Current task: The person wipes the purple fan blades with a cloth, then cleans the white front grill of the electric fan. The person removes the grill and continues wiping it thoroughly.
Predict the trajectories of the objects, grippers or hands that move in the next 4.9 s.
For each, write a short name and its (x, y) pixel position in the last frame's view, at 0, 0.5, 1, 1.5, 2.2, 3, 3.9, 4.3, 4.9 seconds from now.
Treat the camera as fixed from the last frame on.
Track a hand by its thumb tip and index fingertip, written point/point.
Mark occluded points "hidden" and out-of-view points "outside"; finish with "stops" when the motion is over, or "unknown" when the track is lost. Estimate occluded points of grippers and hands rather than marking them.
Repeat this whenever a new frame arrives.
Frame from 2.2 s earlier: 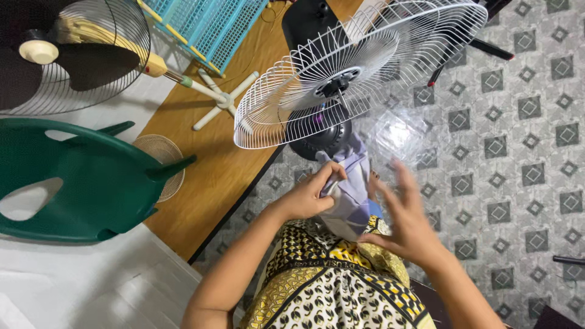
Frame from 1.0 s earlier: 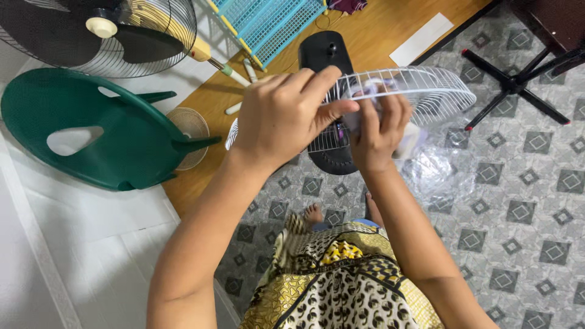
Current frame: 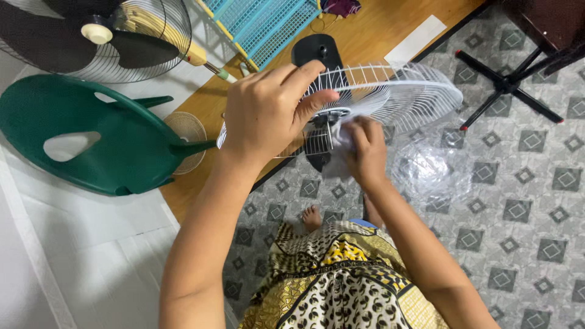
lavender and white cloth: (342, 142) (359, 128) (346, 147) (323, 180) (323, 167) (317, 168) (304, 139) (321, 156) (325, 165)
black electric fan with white wire grill: (333, 111) (338, 103) (337, 106) (340, 106) (344, 110) (346, 110) (370, 104) (370, 106) (377, 108)
left hand: (339, 95)/(318, 68) (355, 87)/(323, 64) (350, 82)/(316, 71) (352, 87)/(316, 75) (362, 99)/(328, 56) (257, 154)/(245, 94) (279, 126)/(282, 105) stops
right hand: (344, 143)/(345, 123) (368, 106)/(395, 79) (354, 140)/(352, 110) (314, 152)/(303, 135) (315, 179)/(304, 166) (330, 163)/(336, 140) (301, 136)/(311, 126) (338, 149)/(349, 137) (332, 155)/(342, 140)

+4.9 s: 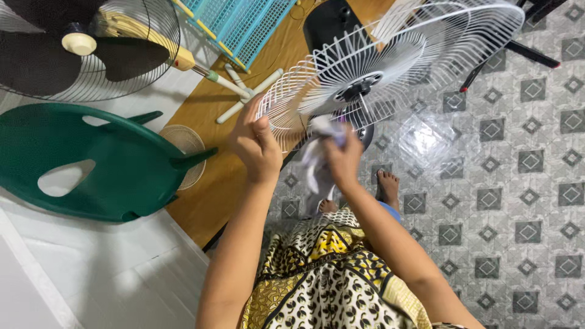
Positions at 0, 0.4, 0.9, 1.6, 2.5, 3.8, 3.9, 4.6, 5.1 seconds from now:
lavender and white cloth: (320, 154) (306, 150) (337, 143) (329, 148) (330, 150) (308, 154) (302, 153) (334, 166) (306, 143)
black electric fan with white wire grill: (360, 86) (359, 81) (359, 84) (352, 88) (354, 91) (339, 92) (339, 90) (328, 101) (332, 93)
left hand: (260, 114)/(263, 92) (263, 114)/(266, 93) (258, 118)/(265, 98) (252, 119)/(258, 99) (247, 127)/(256, 101) (236, 127)/(245, 105) (236, 126)/(244, 104) (254, 148)/(221, 143) (283, 143)/(284, 138)
right hand: (326, 142)/(333, 126) (314, 136)/(325, 119) (322, 130)/(333, 118) (333, 134)/(343, 124) (337, 133)/(347, 120) (327, 124)/(328, 118) (323, 126)/(326, 117) (330, 149)/(344, 139) (316, 132)/(326, 125)

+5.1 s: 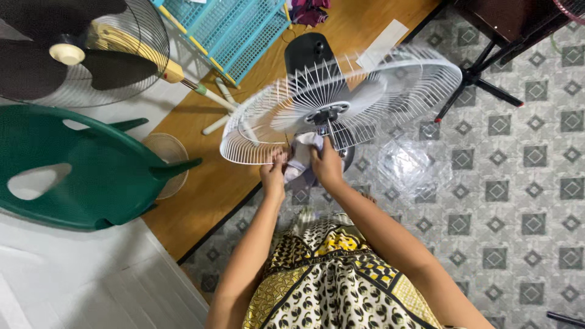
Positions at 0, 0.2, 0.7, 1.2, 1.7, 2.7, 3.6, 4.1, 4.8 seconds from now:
lavender and white cloth: (303, 157) (301, 164) (303, 170) (305, 168) (302, 176) (335, 158) (329, 167) (336, 170) (336, 159)
black electric fan with white wire grill: (327, 112) (328, 117) (330, 113) (329, 116) (326, 119) (310, 122) stops
left hand: (279, 157)/(281, 151) (282, 162)/(282, 153) (282, 157)/(283, 151) (281, 159)/(284, 156) (278, 159)/(280, 153) (299, 160)/(306, 162) (301, 164)/(306, 164) (301, 157)/(307, 157) (310, 159)/(309, 157)
right hand: (312, 147)/(321, 141) (317, 150)/(322, 138) (312, 155)/(321, 145) (319, 147)/(326, 138) (298, 165)/(309, 158) (341, 149)/(346, 144) (336, 153)/(341, 148) (353, 145)/(356, 145) (351, 141)/(355, 141)

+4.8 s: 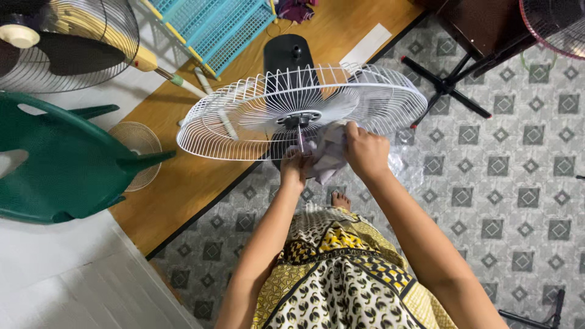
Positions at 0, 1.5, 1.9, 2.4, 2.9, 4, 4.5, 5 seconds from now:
lavender and white cloth: (329, 152) (343, 158) (354, 146) (338, 141) (327, 182) (340, 144) (312, 157) (325, 155)
black electric fan with white wire grill: (300, 118) (304, 117) (315, 117) (315, 117) (317, 109) (319, 113) (319, 109) (320, 107)
left hand: (299, 151)/(298, 148) (298, 153)/(304, 153) (323, 135)/(316, 141) (320, 138)/(315, 142) (319, 129)/(311, 138) (314, 128)/(313, 132) (315, 121)/(318, 137) (312, 121)/(313, 135)
right hand: (345, 135)/(349, 134) (359, 155)/(358, 133) (382, 121)/(403, 107) (339, 131)/(357, 111) (324, 164)/(328, 148) (362, 119)/(374, 109) (314, 142)/(320, 133) (350, 128)/(347, 123)

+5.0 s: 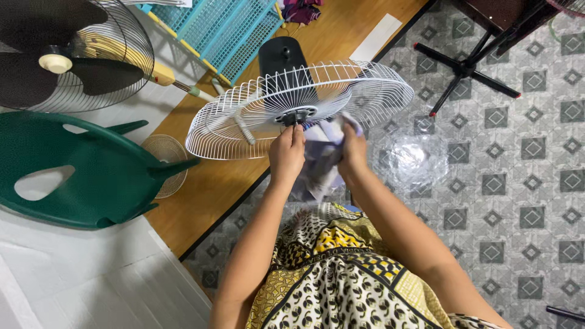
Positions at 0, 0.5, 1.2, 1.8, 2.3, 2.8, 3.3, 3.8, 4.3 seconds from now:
lavender and white cloth: (323, 157) (323, 141) (326, 171) (314, 180) (293, 166) (306, 138) (321, 155) (312, 156) (311, 157)
black electric fan with white wire grill: (296, 114) (295, 115) (284, 116) (284, 116) (284, 116) (284, 116) (300, 101) (300, 107) (296, 110)
left hand: (300, 125)/(302, 139) (301, 127)/(302, 133) (289, 176)/(291, 171) (270, 184)/(289, 180) (231, 196)/(240, 196) (276, 136)/(279, 123) (302, 114)/(295, 119) (296, 120)/(306, 120) (291, 124)/(298, 119)
right hand: (345, 127)/(343, 123) (332, 120)/(347, 101) (350, 179)/(343, 145) (334, 177)/(325, 152) (363, 139)/(361, 146) (342, 111)/(322, 114) (309, 103)/(308, 102) (310, 133)/(317, 122) (309, 134)/(306, 133)

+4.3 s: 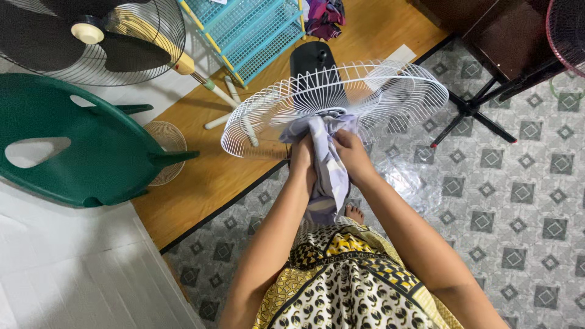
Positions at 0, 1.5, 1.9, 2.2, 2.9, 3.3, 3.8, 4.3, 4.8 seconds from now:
lavender and white cloth: (325, 160) (331, 165) (336, 169) (331, 165) (328, 152) (326, 156) (332, 166) (334, 166) (327, 163)
left hand: (311, 126)/(318, 122) (317, 129)/(318, 125) (322, 127)/(317, 139) (317, 125)/(317, 119) (317, 133)/(312, 132) (309, 142)/(311, 145) (309, 148)/(309, 148) (321, 126)/(318, 127) (317, 120)/(315, 115)
right hand: (329, 137)/(325, 136) (344, 121)/(342, 129) (339, 119)/(335, 133) (335, 119)/(336, 131) (335, 124)/(343, 122) (335, 140)/(341, 130) (340, 145)/(337, 145) (338, 124)/(341, 132) (334, 115)/(330, 126)

